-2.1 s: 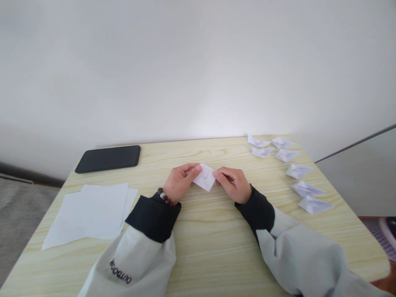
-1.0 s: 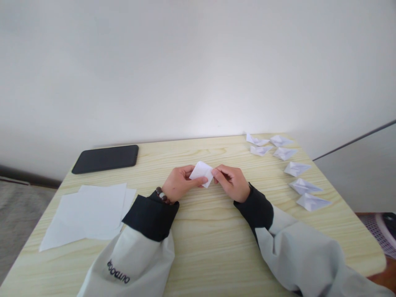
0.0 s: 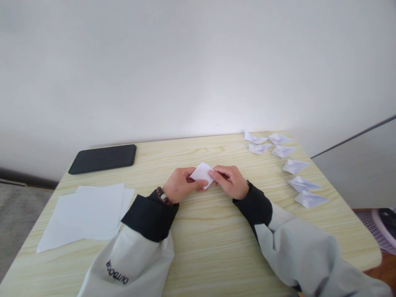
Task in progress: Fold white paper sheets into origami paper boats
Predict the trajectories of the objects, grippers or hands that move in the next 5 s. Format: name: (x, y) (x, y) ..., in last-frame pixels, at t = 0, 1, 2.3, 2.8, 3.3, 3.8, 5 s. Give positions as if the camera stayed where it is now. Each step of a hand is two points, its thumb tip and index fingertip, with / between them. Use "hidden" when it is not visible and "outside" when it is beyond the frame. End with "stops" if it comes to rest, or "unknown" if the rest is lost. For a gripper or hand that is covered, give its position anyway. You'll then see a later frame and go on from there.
folded white origami paper: (203, 175) (206, 178) (209, 185) (208, 181) (204, 174) (205, 179) (205, 175)
left hand: (211, 184)/(207, 181) (210, 186)/(208, 184) (213, 187)/(209, 194) (211, 184)/(208, 189) (204, 170)/(206, 181) (205, 171)/(207, 175) (209, 176)/(206, 180)

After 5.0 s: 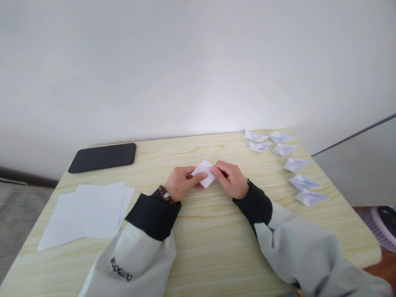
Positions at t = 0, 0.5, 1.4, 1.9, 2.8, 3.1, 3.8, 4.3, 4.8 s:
left hand: (209, 174)/(206, 178) (204, 173)/(202, 157) (197, 178)/(204, 167) (197, 184)/(205, 170) (196, 181)/(200, 175) (195, 177)/(198, 175) (194, 176)/(196, 173) (194, 173)/(196, 171) (194, 172)/(194, 174)
right hand: (211, 169)/(216, 179) (211, 168)/(210, 169) (206, 178)/(201, 165) (207, 179)/(200, 169) (207, 178)/(204, 177) (207, 175)/(204, 175) (206, 173)/(210, 177) stops

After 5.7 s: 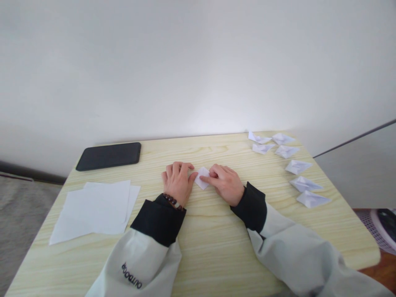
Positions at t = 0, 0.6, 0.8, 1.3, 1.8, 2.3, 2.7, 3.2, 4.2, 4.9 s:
folded white origami paper: (202, 177) (203, 178) (203, 177) (201, 175) (205, 181) (202, 187) (205, 175) (204, 178) (207, 180) (203, 188)
left hand: (195, 173)/(192, 169) (194, 173)/(192, 169) (197, 172)/(199, 167) (202, 174)/(199, 167) (204, 173)/(204, 175) (203, 173)/(202, 174) (202, 174)/(206, 173) (206, 179)/(206, 177) (203, 177)/(206, 181) (205, 177)/(205, 183)
right hand: (207, 178)/(202, 180) (223, 178)/(212, 180) (216, 179)/(212, 179) (207, 175)/(209, 175) (208, 175)/(210, 178) (207, 183)/(208, 183) (213, 173)/(210, 172) (211, 175)/(213, 182) (213, 177)/(212, 181) (209, 182)/(213, 187)

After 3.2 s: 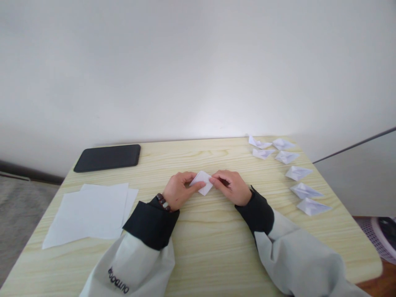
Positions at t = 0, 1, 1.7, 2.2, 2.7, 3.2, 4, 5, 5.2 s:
folded white origami paper: (204, 182) (206, 185) (202, 193) (203, 194) (204, 191) (208, 186) (206, 175) (205, 185) (205, 185)
left hand: (205, 184)/(205, 181) (202, 182)/(205, 186) (204, 182)/(204, 188) (204, 183)/(204, 190) (205, 181)/(206, 186) (206, 186)/(206, 190) (202, 177)/(198, 162) (198, 183)/(198, 182) (198, 183)/(199, 182)
right hand: (211, 180)/(213, 187) (213, 182)/(211, 186) (208, 188)/(212, 192) (208, 188)/(215, 195) (208, 190)/(217, 194) (209, 187)/(215, 192) (215, 180)/(209, 169) (210, 183)/(206, 179) (212, 182)/(208, 180)

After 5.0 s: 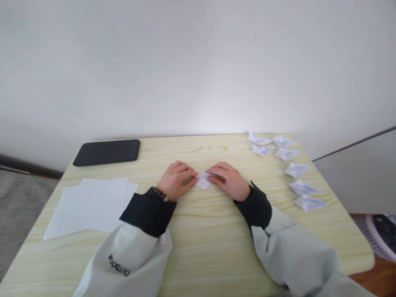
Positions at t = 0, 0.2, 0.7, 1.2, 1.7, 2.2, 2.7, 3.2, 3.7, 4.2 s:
left hand: (197, 178)/(197, 177) (197, 178)/(198, 177) (194, 181)/(199, 179) (197, 183)/(199, 182) (203, 181)/(201, 178) (203, 178)/(205, 177) (202, 177)/(202, 174) (201, 176)/(198, 172) (204, 181)/(201, 180) (202, 177)/(205, 181)
right hand: (209, 178)/(205, 175) (211, 177)/(206, 176) (214, 181)/(207, 179) (216, 184)/(207, 180) (209, 181)/(211, 178) (209, 179)/(205, 181) (210, 174)/(208, 179) (211, 174)/(208, 178) (211, 176)/(208, 181) (210, 177)/(208, 184)

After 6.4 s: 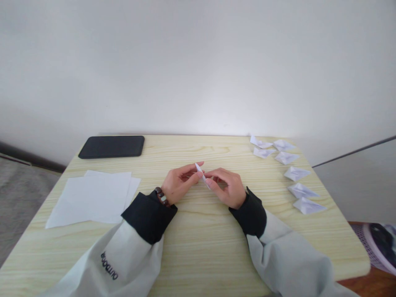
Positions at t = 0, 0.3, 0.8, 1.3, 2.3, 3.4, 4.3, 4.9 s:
left hand: (204, 174)/(204, 163) (205, 177)/(206, 170) (204, 178)/(206, 165) (201, 174)/(203, 164) (201, 175)/(204, 165) (203, 172)/(200, 168) (205, 174)/(203, 168) (203, 172)/(203, 172)

